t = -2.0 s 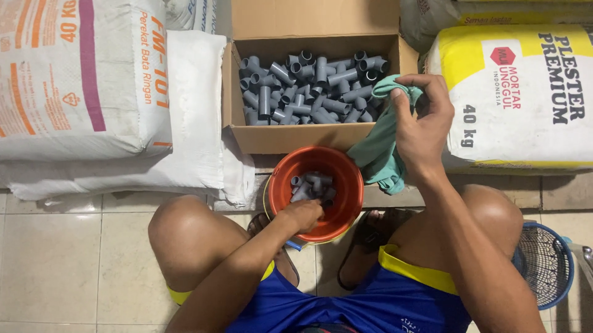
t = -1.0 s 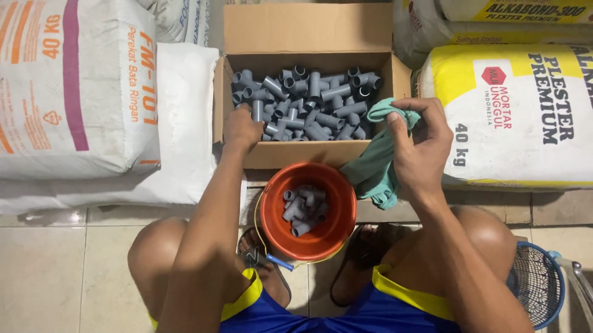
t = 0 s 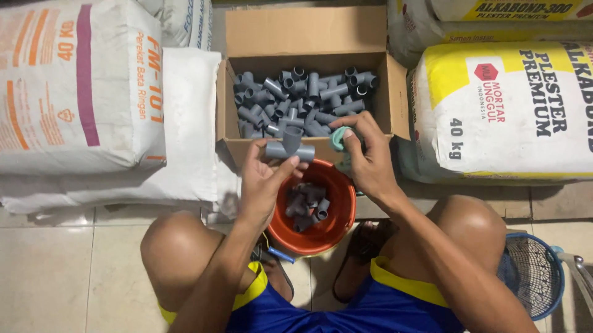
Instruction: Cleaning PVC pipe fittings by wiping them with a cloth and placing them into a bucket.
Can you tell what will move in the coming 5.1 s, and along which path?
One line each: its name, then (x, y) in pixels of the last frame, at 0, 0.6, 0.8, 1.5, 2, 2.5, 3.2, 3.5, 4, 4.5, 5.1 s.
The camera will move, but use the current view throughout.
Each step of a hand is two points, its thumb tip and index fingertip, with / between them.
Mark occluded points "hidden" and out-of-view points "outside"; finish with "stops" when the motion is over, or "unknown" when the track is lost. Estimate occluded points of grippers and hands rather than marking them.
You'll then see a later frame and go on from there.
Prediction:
green cloth: (342, 148) (336, 155) (332, 158) (327, 159) (325, 156) (351, 144) (332, 172) (335, 165) (329, 175) (329, 167) (343, 172)
grey PVC tee fitting: (290, 148) (305, 147) (304, 152) (304, 154) (302, 154) (300, 149) (291, 151) (298, 154) (297, 151) (299, 159) (304, 160)
left hand: (297, 160)/(280, 141) (304, 169)/(292, 154) (306, 175)/(292, 151) (320, 176)/(301, 134) (316, 174)/(298, 134) (313, 169)/(296, 132) (306, 169)/(284, 133) (311, 174)/(289, 132) (307, 175)/(287, 133) (312, 181)/(293, 138) (320, 182)/(301, 136)
right hand: (348, 131)/(331, 124) (326, 150)/(321, 145) (321, 155)/(315, 151) (330, 151)/(324, 144) (320, 151)/(327, 138) (351, 126)/(357, 103) (309, 171)/(303, 157) (317, 157)/(311, 150) (316, 175)/(311, 170) (318, 162)/(313, 160) (322, 161)/(313, 158)

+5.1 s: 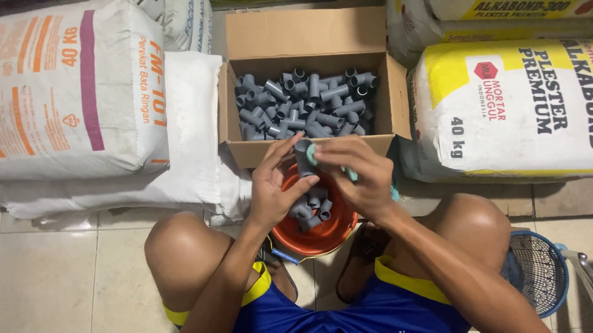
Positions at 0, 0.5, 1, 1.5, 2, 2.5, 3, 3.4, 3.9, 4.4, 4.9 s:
green cloth: (345, 169) (343, 166) (334, 164) (341, 171) (342, 168) (346, 162) (378, 179) (373, 179) (343, 164) (335, 167) (341, 171)
grey PVC tee fitting: (305, 158) (304, 159) (304, 158) (300, 159) (318, 177) (308, 163) (302, 154) (302, 156) (301, 160) stops
left hand: (322, 179)/(302, 134) (317, 181)/(303, 135) (313, 178)/(307, 134) (307, 173)/(295, 132) (321, 201)/(322, 153) (309, 182)/(299, 141) (309, 177)/(284, 143) (307, 177)/(286, 148) (312, 182)/(291, 143) (315, 182)/(308, 140) (317, 182)/(308, 141)
right hand: (324, 159)/(315, 156) (324, 159)/(316, 160) (314, 161)/(306, 164) (316, 162)/(312, 166) (325, 156)/(321, 142) (323, 148)/(319, 140) (322, 172)/(315, 171) (318, 181)/(310, 180) (321, 157)/(315, 152) (312, 166)/(304, 167) (317, 166)/(309, 165)

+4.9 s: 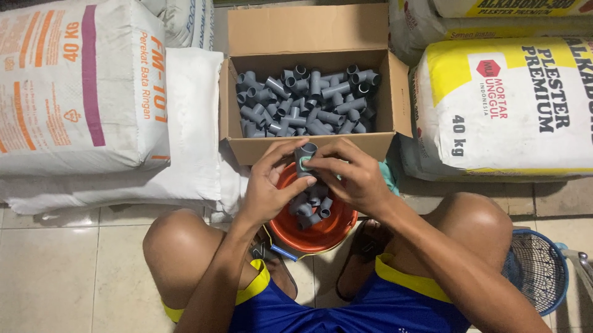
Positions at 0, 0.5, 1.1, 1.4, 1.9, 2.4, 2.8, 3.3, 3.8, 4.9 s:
grey PVC tee fitting: (305, 161) (310, 164) (314, 166) (315, 172) (305, 156) (297, 162) (295, 154) (305, 161) (306, 161) (305, 175)
left hand: (317, 182)/(309, 141) (319, 183)/(310, 143) (322, 189)/(314, 145) (322, 193)/(317, 148) (309, 177)/(295, 140) (309, 174)/(284, 149) (294, 166)/(290, 142) (315, 180)/(296, 135) (323, 188)/(302, 133) (319, 200)/(301, 138)
right hand: (318, 165)/(309, 165) (323, 163)/(315, 160) (329, 149)/(320, 140) (329, 160)/(318, 148) (323, 152)/(321, 137) (316, 159)/(311, 155) (320, 166)/(317, 161) (322, 148)/(316, 142) (320, 159)/(313, 155) (317, 164)/(306, 160)

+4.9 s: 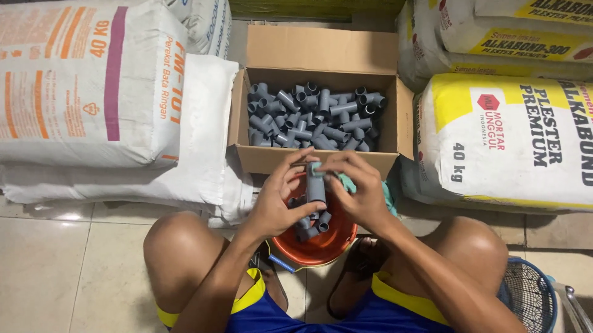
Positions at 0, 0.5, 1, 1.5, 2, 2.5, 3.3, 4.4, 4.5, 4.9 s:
green cloth: (347, 182) (348, 181) (348, 182) (347, 181) (342, 186) (337, 178) (341, 167) (343, 185) (348, 178) (343, 188)
grey PVC tee fitting: (315, 184) (315, 180) (315, 177) (313, 167) (306, 163) (314, 169) (320, 169) (311, 161) stops
left hand: (327, 209)/(314, 150) (331, 206)/(318, 150) (332, 201)/(311, 145) (328, 182)/(309, 154) (316, 178)/(298, 149) (313, 185)/(302, 155) (331, 192)/(318, 155) (293, 172)/(303, 161) (301, 174)/(308, 157) (310, 180)/(308, 171)
right hand: (327, 174)/(317, 171) (327, 170)/(319, 164) (327, 173)/(318, 165) (328, 176)/(323, 167) (322, 175)/(318, 167) (331, 170)/(329, 159) (338, 165)/(335, 156) (329, 172)/(323, 170) (339, 161)/(336, 160) (324, 182)/(322, 179)

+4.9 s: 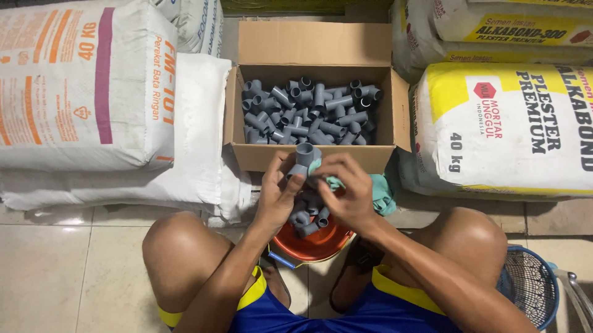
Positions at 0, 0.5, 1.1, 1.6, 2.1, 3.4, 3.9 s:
green cloth: (335, 182) (338, 169) (330, 168) (336, 167) (322, 171) (337, 174) (332, 173)
grey PVC tee fitting: (304, 161) (303, 157) (291, 167) (299, 170) (284, 161) (299, 165) (300, 168)
left hand: (302, 176)/(300, 167) (295, 168)/(300, 149) (314, 172)/(297, 153) (323, 179)/(307, 160) (306, 164)/(290, 152) (306, 171)/(305, 155) (308, 173)/(301, 165)
right hand: (316, 178)/(314, 174) (325, 153)/(326, 131) (331, 157)/(332, 152) (343, 151)/(343, 145) (317, 171)/(318, 159) (323, 169)/(319, 158) (325, 170)/(326, 159)

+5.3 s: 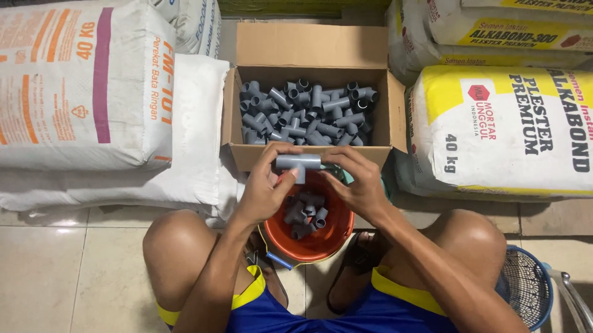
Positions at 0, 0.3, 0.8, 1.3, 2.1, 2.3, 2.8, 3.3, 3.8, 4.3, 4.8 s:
green cloth: (345, 176) (339, 174) (341, 175) (338, 174) (358, 158) (334, 153) (337, 169) (339, 170) (339, 169) (341, 174) (345, 179)
grey PVC tee fitting: (298, 165) (308, 164) (308, 158) (307, 168) (287, 151) (295, 146) (293, 153) (297, 153) (303, 161) (306, 167) (307, 170)
left hand: (298, 171)/(303, 153) (296, 172)/(302, 150) (301, 171)/(303, 154) (289, 175)/(305, 158) (293, 156)/(285, 135) (297, 153)/(286, 138) (296, 161)/(283, 144) (300, 161)/(286, 146) (305, 171)/(293, 155) (309, 175)/(297, 161) (303, 176)/(312, 161)
right hand: (321, 170)/(319, 158) (335, 171)/(328, 162) (332, 172)/(325, 163) (332, 170)/(327, 162) (369, 137)/(359, 117) (342, 154)/(332, 142) (323, 170)/(318, 162) (321, 171)/(320, 158) (330, 168)/(346, 151) (329, 169)/(321, 161) (333, 166)/(328, 158)

